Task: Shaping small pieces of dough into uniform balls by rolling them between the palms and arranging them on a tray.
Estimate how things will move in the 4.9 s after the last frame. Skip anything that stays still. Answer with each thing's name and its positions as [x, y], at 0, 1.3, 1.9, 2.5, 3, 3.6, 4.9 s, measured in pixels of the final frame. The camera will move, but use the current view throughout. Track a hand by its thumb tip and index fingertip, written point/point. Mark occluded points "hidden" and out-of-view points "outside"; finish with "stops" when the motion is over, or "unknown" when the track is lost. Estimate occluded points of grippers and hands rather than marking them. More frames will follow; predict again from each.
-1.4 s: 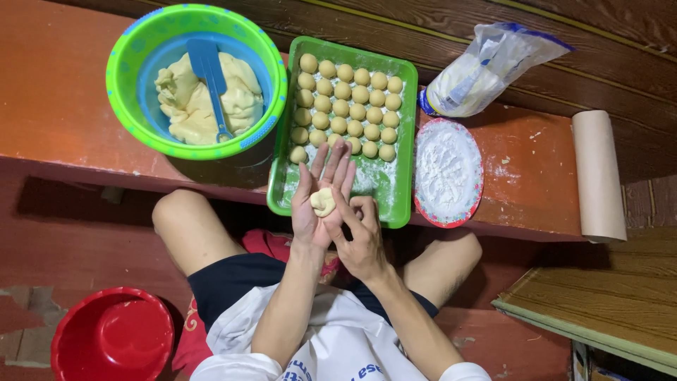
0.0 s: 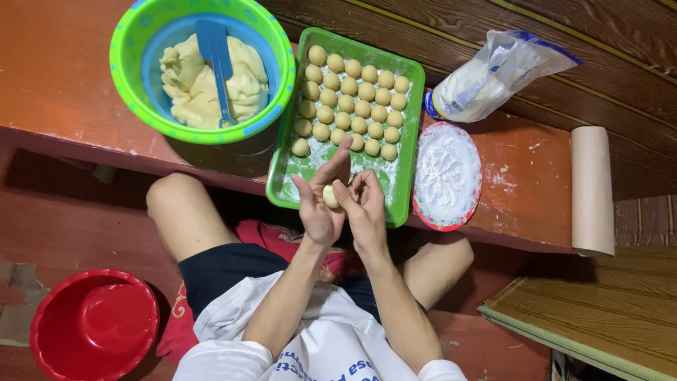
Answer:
small dough ball: [330, 196] [336, 198] [339, 196] [346, 196] [340, 198] hidden hidden
left hand: [289, 178]/[348, 148] [319, 155]/[350, 136] [307, 158]/[365, 143] [323, 166]/[369, 148] [341, 162]/[347, 138] [298, 188]/[339, 148] [321, 155]/[370, 139]
right hand: [333, 182]/[350, 190] [345, 210]/[346, 183] [337, 209]/[340, 188] [348, 191]/[356, 194] [334, 211]/[344, 196] [335, 173]/[337, 114] [382, 195]/[379, 123]

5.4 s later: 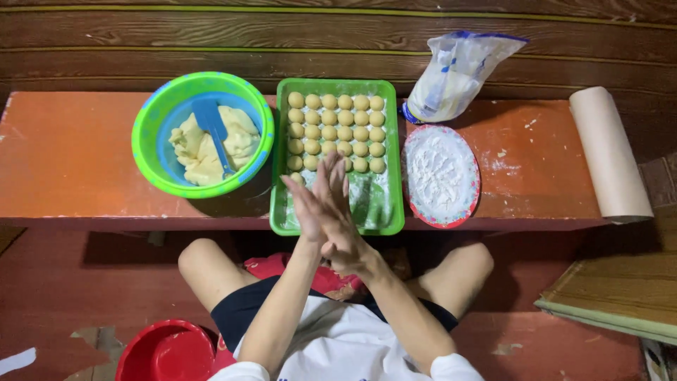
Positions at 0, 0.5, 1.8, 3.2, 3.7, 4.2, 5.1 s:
small dough ball: hidden hidden hidden [323, 200] [340, 193] [344, 199] [332, 205]
left hand: [284, 187]/[325, 151] [297, 185]/[336, 190] [306, 195]/[349, 173] [287, 166]/[318, 145] [343, 197]/[345, 180] [337, 193]/[347, 187] [321, 174]/[334, 164]
right hand: [327, 255]/[296, 180] [323, 212]/[312, 151] [327, 211]/[309, 159] [312, 218]/[316, 185] [333, 204]/[339, 178] [333, 210]/[341, 181] [339, 198]/[336, 168]

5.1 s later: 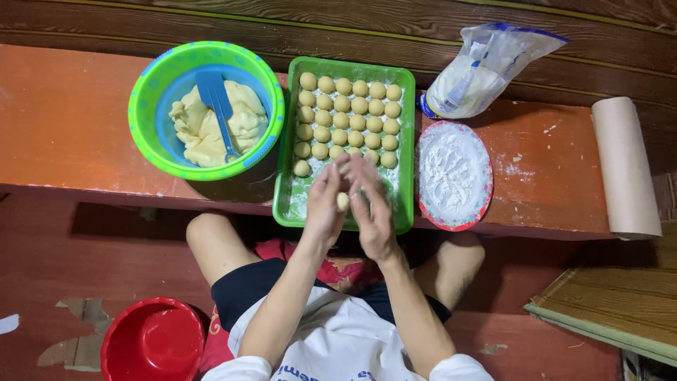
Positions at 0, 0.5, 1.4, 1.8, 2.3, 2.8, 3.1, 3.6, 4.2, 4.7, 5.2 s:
small dough ball: [343, 201] hidden hidden hidden hidden hidden [344, 208] [347, 184] [355, 182] [351, 187] [345, 190]
left hand: [332, 166]/[346, 156] [287, 169]/[341, 154] [297, 212]/[306, 149] [296, 177]/[353, 160] [313, 187]/[363, 185] [296, 166]/[346, 153] [293, 162]/[354, 148] [336, 148]/[354, 132] [344, 176]/[353, 166] [346, 185]/[350, 177] [350, 194]/[347, 179]
right hand: [352, 195]/[351, 162] [335, 195]/[339, 133] [304, 226]/[306, 151] [314, 217]/[309, 143] [326, 218]/[330, 155] [313, 256]/[310, 200] [322, 214]/[327, 151] [351, 179]/[353, 145] [343, 200]/[350, 169] [340, 204]/[347, 173] [339, 203]/[341, 178]

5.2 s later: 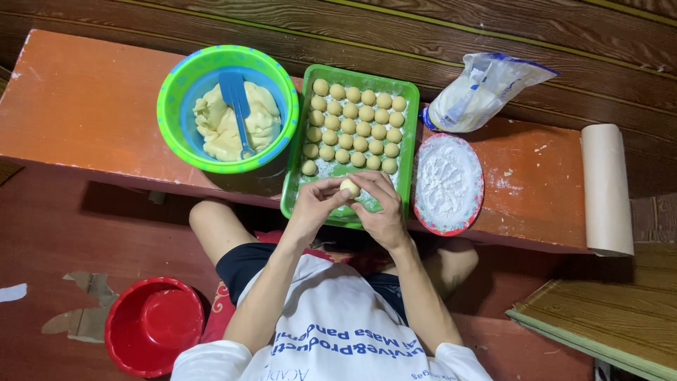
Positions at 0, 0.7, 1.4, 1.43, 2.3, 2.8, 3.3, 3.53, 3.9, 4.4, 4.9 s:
small dough ball: [349, 187] [327, 175] [319, 168] stops
left hand: [353, 192]/[351, 178] [286, 175]/[286, 168] [286, 180]/[288, 173] [286, 181]/[288, 174] [288, 181]/[291, 175] [288, 182]/[291, 176] [289, 181]/[291, 175] [288, 181]/[291, 175] [289, 182]/[292, 175] [290, 182]/[292, 176] [282, 182]/[285, 173]
right hand: [343, 200]/[347, 175] [326, 187]/[325, 169] [317, 175]/[326, 164] [318, 175]/[327, 165] [317, 179]/[326, 166] [318, 177]/[327, 164] [314, 179]/[324, 165] [316, 177]/[327, 166] [314, 178]/[328, 165] [318, 177]/[328, 167] [319, 172]/[329, 157]

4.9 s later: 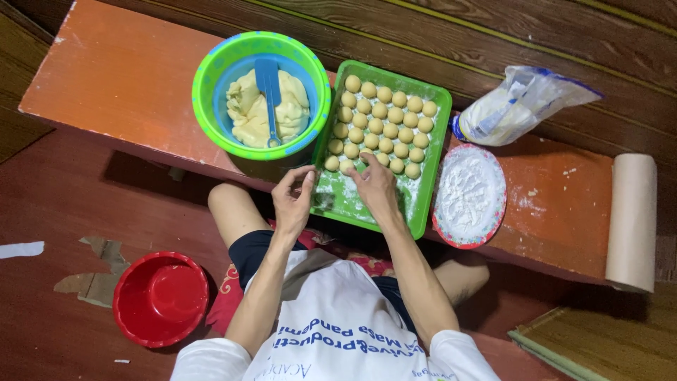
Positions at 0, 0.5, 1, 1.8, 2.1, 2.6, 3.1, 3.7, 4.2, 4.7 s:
blue spatula: [270, 96] [265, 92] [268, 77] [279, 77] [275, 81] [286, 88] [279, 94] [271, 91] [275, 100] [264, 121]
left hand: [314, 176]/[317, 168] [254, 128]/[233, 77] [256, 120]/[242, 87] [248, 101]/[255, 78] [238, 110]/[251, 90] [237, 103]/[251, 86] [250, 108]/[251, 87] [253, 95]/[250, 84] [253, 97]/[252, 89] [249, 91]/[249, 85]
right hand: [348, 172]/[359, 158] [259, 122]/[269, 119] [276, 112]/[272, 111] [291, 95]/[287, 84] [291, 99]/[286, 88] [300, 105]/[298, 94] [291, 111]/[292, 99] [283, 105]/[284, 95] [290, 117]/[290, 108] [277, 131]/[277, 122]

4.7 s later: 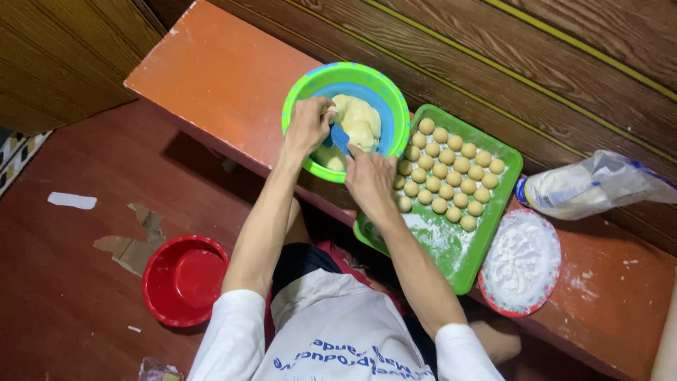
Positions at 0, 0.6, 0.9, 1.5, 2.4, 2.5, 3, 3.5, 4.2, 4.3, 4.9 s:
blue spatula: [343, 144] [365, 123] [360, 118] [360, 116] [360, 115] [359, 116] [364, 120] [382, 125] stops
small piece of dough: [331, 111] [331, 105] [321, 98] hidden hidden hidden [322, 101] [378, 155] [455, 230] [448, 231] [441, 223]
left hand: [332, 115]/[334, 110] [335, 119]/[331, 89] [332, 95]/[323, 99] [329, 99]/[319, 122] [322, 93]/[307, 128] [327, 94]/[312, 129] [334, 97]/[323, 111] [410, 186]/[434, 153] [438, 199]/[454, 198] [448, 206]/[457, 194] [450, 185]/[457, 171]
right hand: [350, 156]/[350, 147] [374, 139]/[374, 132] [372, 137]/[370, 125] [370, 134]/[368, 125] [370, 133]/[368, 123] [369, 133]/[367, 124] [370, 132]/[370, 120] [432, 132]/[424, 114] [459, 215]/[480, 197] [454, 219]/[474, 197] [453, 240]/[433, 210]

